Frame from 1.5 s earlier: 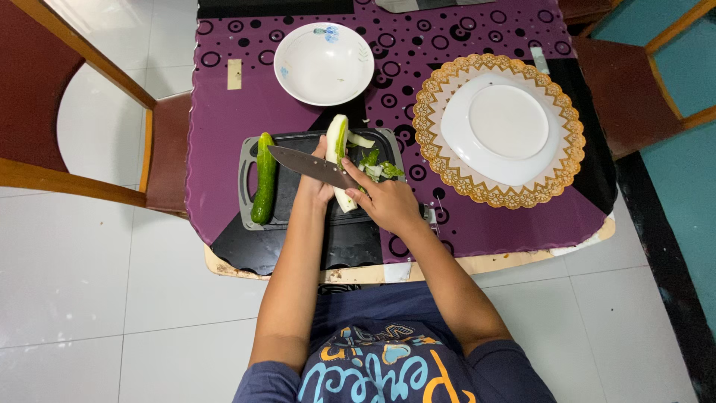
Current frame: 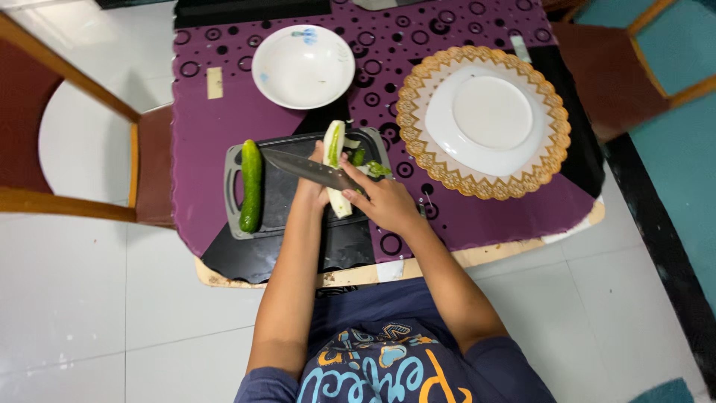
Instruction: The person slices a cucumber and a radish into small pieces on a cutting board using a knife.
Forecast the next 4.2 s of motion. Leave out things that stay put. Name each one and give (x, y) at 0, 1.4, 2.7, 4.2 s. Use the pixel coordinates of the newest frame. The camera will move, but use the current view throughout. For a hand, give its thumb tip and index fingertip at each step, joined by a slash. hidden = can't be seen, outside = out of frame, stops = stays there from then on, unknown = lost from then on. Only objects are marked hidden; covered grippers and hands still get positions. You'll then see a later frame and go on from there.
kitchen knife: (320, 174) (380, 169) (380, 175) (369, 140)
peeled white cucumber: (333, 166) (387, 170) (389, 167) (378, 168)
left hand: (317, 142)/(340, 143) (383, 141)/(399, 149) (381, 140)/(399, 146) (376, 138)/(385, 139)
right hand: (345, 194)/(342, 159) (399, 197)/(402, 165) (402, 202)/(405, 168) (389, 169)/(392, 139)

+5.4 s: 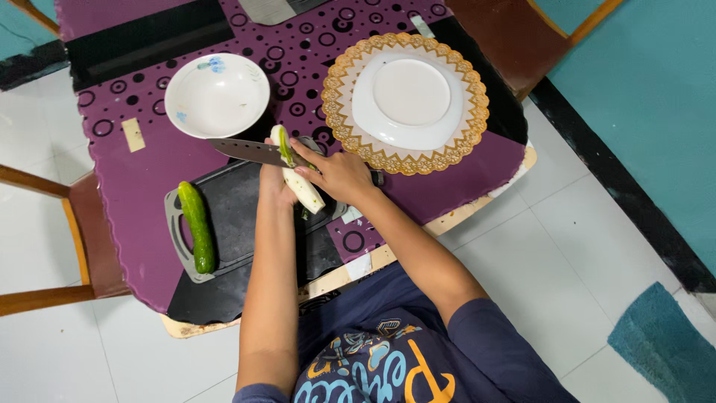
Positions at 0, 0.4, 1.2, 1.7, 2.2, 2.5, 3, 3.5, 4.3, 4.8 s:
kitchen knife: (265, 153) (264, 150) (299, 156) (290, 166) (288, 166) (293, 168) (285, 192) (287, 190) (311, 179) (308, 180)
peeled white cucumber: (293, 171) (292, 176) (264, 190) (256, 196) (253, 193) (237, 189) (224, 192) (214, 194) (227, 207) (227, 207)
left hand: (267, 142)/(288, 140) (271, 147)/(291, 146) (261, 157)/(274, 166) (261, 181)/(256, 164) (243, 174)/(252, 164) (250, 199)/(223, 174) (247, 202)/(211, 179) (246, 194)/(224, 175) (218, 199)/(199, 186) (173, 226)/(163, 225)
right hand: (298, 172)/(291, 141) (298, 169)/(290, 139) (308, 162)/(321, 188) (302, 184)/(296, 166) (303, 184)/(310, 167) (303, 186)/(298, 169) (293, 214)/(288, 191) (290, 202)/(288, 179) (310, 196)/(315, 175) (310, 191)/(309, 179)

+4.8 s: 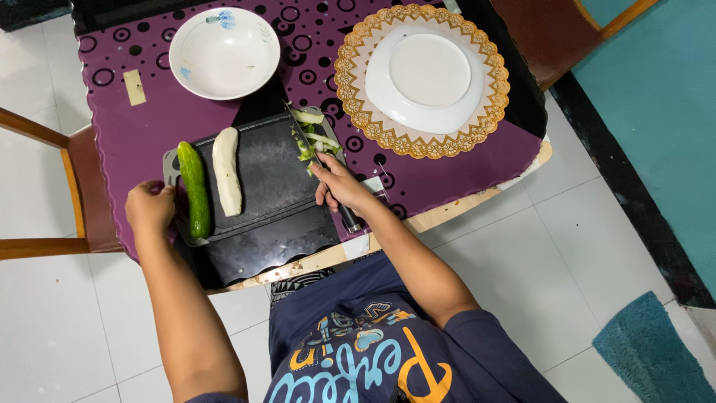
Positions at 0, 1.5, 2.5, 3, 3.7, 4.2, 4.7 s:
kitchen knife: (313, 154) (327, 150) (324, 149) (314, 155) (322, 138) (312, 146) (326, 154)
peeled white cucumber: (226, 171) (226, 171) (252, 158) (247, 164) (230, 187) (244, 191) (217, 206)
green cucumber: (195, 188) (195, 188) (195, 188) (195, 188) (195, 188) (195, 188) (210, 189)
black and gray cutting board: (255, 175) (265, 186) stops
left hand: (168, 186)/(157, 184) (292, 155)/(307, 124) (274, 161)/(271, 136) (273, 153)/(266, 138) (262, 160)/(252, 138) (282, 182)/(276, 153) (243, 190)/(199, 170)
right hand: (314, 166)/(314, 154) (327, 177)/(330, 139) (328, 172)/(328, 153) (321, 179)/(323, 161) (331, 167)/(331, 140) (330, 175)/(335, 164) (338, 175)/(342, 165)

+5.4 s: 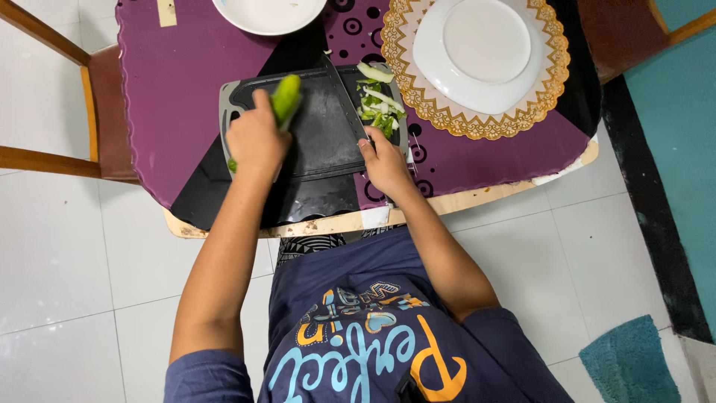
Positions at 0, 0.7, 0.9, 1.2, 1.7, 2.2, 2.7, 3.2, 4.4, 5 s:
kitchen knife: (354, 112) (334, 128) (325, 139) (318, 146) (372, 115) (355, 120) (359, 121) (347, 115) (368, 107) (358, 116)
green cucumber: (274, 115) (330, 110) (332, 113) (337, 116) (320, 119) (303, 144) (298, 151) (297, 155) (327, 139) (327, 146)
left hand: (283, 131)/(260, 101) (310, 88)/(342, 94) (310, 87)/(344, 100) (327, 87)/(342, 103) (320, 118)/(297, 109) (348, 186)/(334, 163) (345, 147)/(345, 129) (345, 148)/(345, 131) (321, 171)/(327, 155) (346, 153)/(340, 117)
right hand: (361, 141)/(364, 130) (357, 161)/(364, 138) (350, 174)/(358, 141) (345, 180)/(358, 144) (373, 157)/(380, 146) (363, 155)/(367, 148) (373, 157)/(377, 148) (361, 152)/(367, 145) (379, 140)/(382, 137) (372, 152)/(377, 147)

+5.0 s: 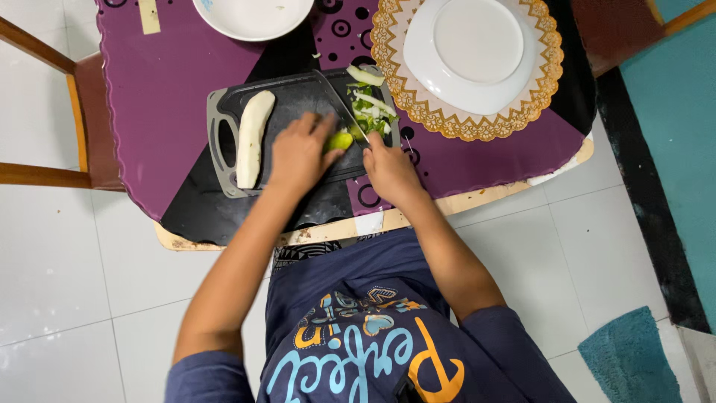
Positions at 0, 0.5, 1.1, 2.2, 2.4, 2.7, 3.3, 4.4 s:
kitchen knife: (349, 114) (349, 120) (343, 106) (303, 168) (298, 171) (299, 169) (294, 153) (293, 144)
green cucumber: (319, 147) (304, 154) (308, 149) (325, 110) (324, 109) (327, 109) (328, 107) (328, 99)
left hand: (338, 154)/(331, 117) (343, 148)/(343, 131) (325, 170)/(318, 125) (309, 101)/(331, 115) (306, 99)/(330, 114) (311, 99)/(331, 109) (314, 103)/(324, 88) (313, 100)/(331, 98)
right hand: (365, 151)/(370, 145) (368, 160)/(376, 155) (358, 140)/(365, 136) (334, 196)/(336, 165) (333, 199)/(333, 166) (332, 198)/(332, 164) (325, 184)/(337, 144) (328, 176)/(336, 134)

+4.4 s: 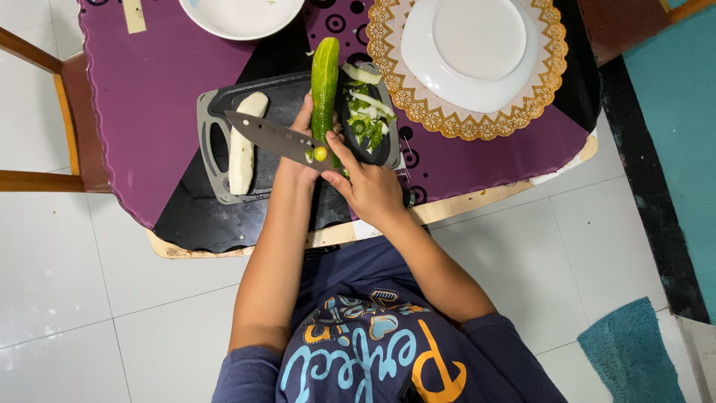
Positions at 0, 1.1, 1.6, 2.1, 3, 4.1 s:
kitchen knife: (289, 143) (291, 125) (296, 127) (295, 118) (300, 114) (301, 87)
green cucumber: (323, 95) (332, 111) (332, 111) (333, 117) (334, 121) (345, 139)
left hand: (308, 96)/(326, 93) (316, 112)/(330, 110) (316, 108)/(334, 110) (322, 121)/(331, 116) (325, 121)/(337, 120) (328, 131)/(347, 126)
right hand: (325, 175)/(333, 131) (323, 156)/(335, 114) (330, 157)/(344, 107) (328, 150)/(333, 117) (331, 147)/(344, 100) (333, 128)/(352, 104)

